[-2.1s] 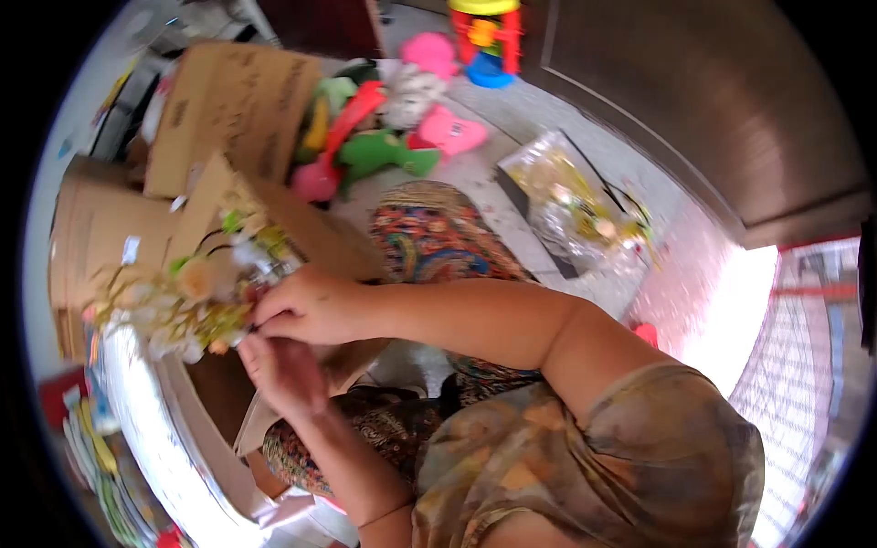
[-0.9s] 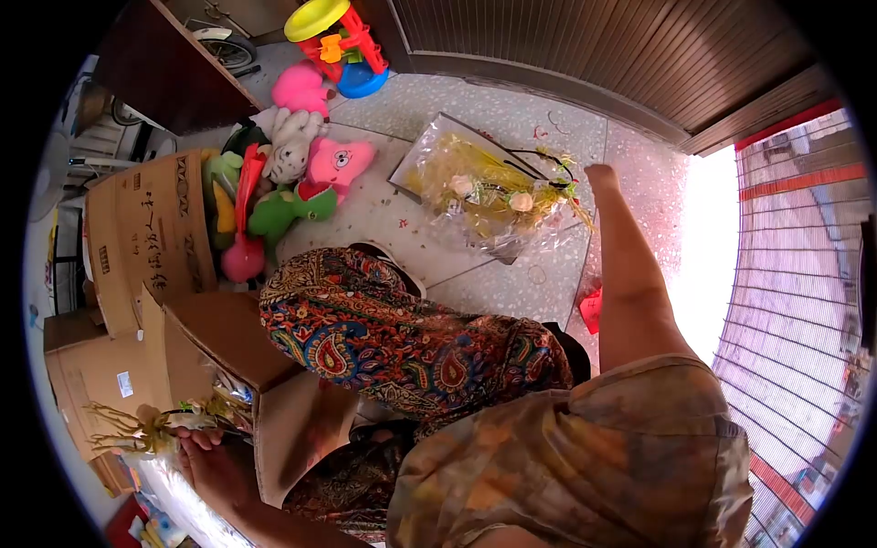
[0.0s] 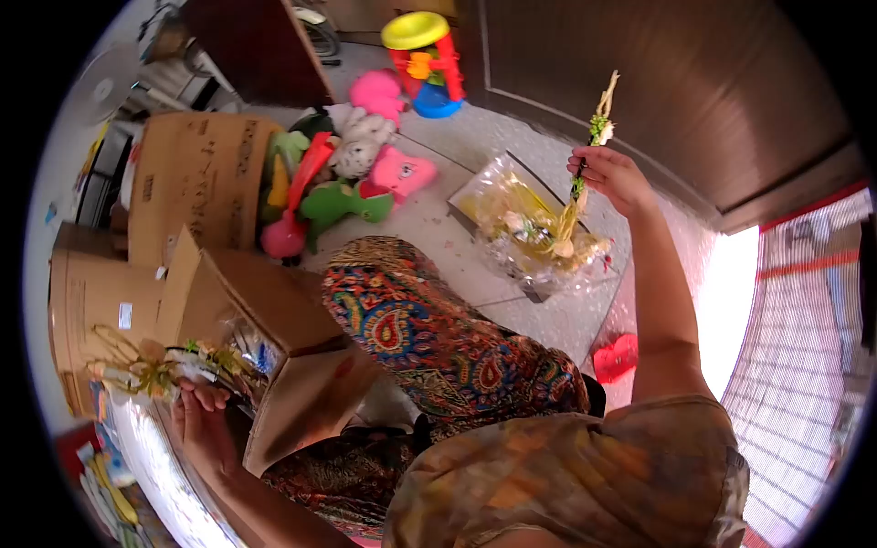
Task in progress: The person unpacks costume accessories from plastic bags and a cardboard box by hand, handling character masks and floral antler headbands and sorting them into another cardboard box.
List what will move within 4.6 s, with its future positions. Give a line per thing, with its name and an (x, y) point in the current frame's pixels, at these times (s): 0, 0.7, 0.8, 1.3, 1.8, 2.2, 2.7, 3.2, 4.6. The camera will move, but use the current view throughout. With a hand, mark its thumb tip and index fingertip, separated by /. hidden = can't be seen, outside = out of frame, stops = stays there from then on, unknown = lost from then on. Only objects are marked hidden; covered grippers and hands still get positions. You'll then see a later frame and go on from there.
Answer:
bunch of floral antler headbands: (171, 367) (154, 428) (154, 428) (165, 408) (168, 393) (158, 398) (141, 428) (143, 436) (170, 385)
floral antler headband: (582, 178) (184, 329) (193, 351) (194, 358) (186, 370) (169, 378) hidden hidden hidden
left hand: (183, 393)/(192, 383) (186, 449)/(196, 444) (187, 443)/(195, 436) (194, 421)/(200, 399) (196, 419)/(203, 395) (178, 426)/(183, 400) (166, 442)/(163, 419) (164, 457)/(154, 437) (183, 420)/(185, 412)
right hand: (589, 158)/(578, 152) (139, 305)/(132, 297) (154, 330)/(148, 327) (162, 336)/(161, 338) (165, 344)/(166, 345) (156, 349)/(153, 344) (164, 360)/(164, 357) (210, 418)/(228, 422) (216, 384)/(209, 375)

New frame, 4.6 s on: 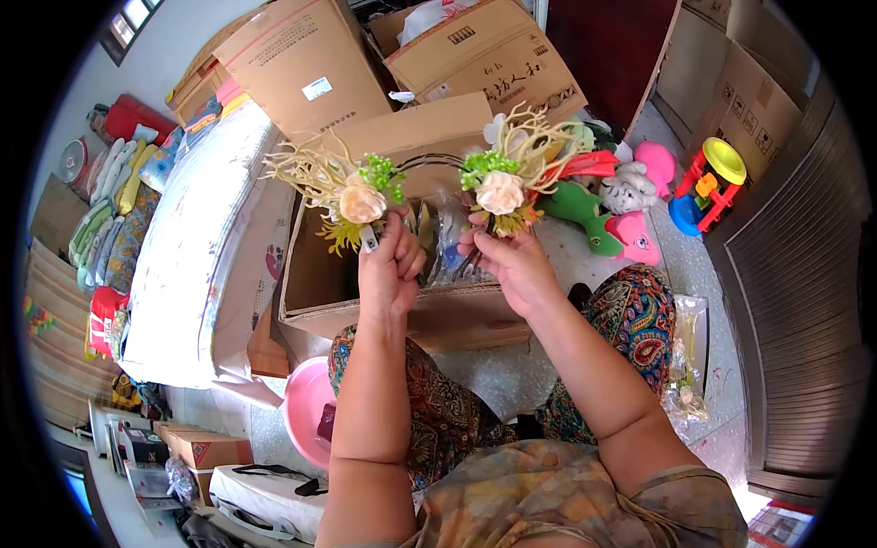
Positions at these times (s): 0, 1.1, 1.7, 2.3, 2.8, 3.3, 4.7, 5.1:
bunch of floral antler headbands: (425, 181) (385, 203) (396, 162) (387, 167) (386, 168) (372, 170) (212, 241) (229, 240)
clear plastic bag with floral headbands: (684, 373) (684, 373) (684, 373) (684, 373) (714, 370) (768, 317) (387, 211) (416, 282)
left hand: (393, 217)/(403, 214) (356, 213)/(366, 212) (363, 177)/(367, 173) (358, 179)/(364, 174) (358, 184)/(364, 179) (344, 187)/(352, 181) (236, 242)/(232, 241) (248, 239)/(245, 241)
right hand: (481, 236)/(475, 222) (628, 363)/(608, 354) (690, 387)/(691, 382) (666, 400)/(680, 377) (731, 365)/(727, 361) (809, 280)/(803, 270) (364, 175)/(372, 172) (439, 365)/(385, 351)

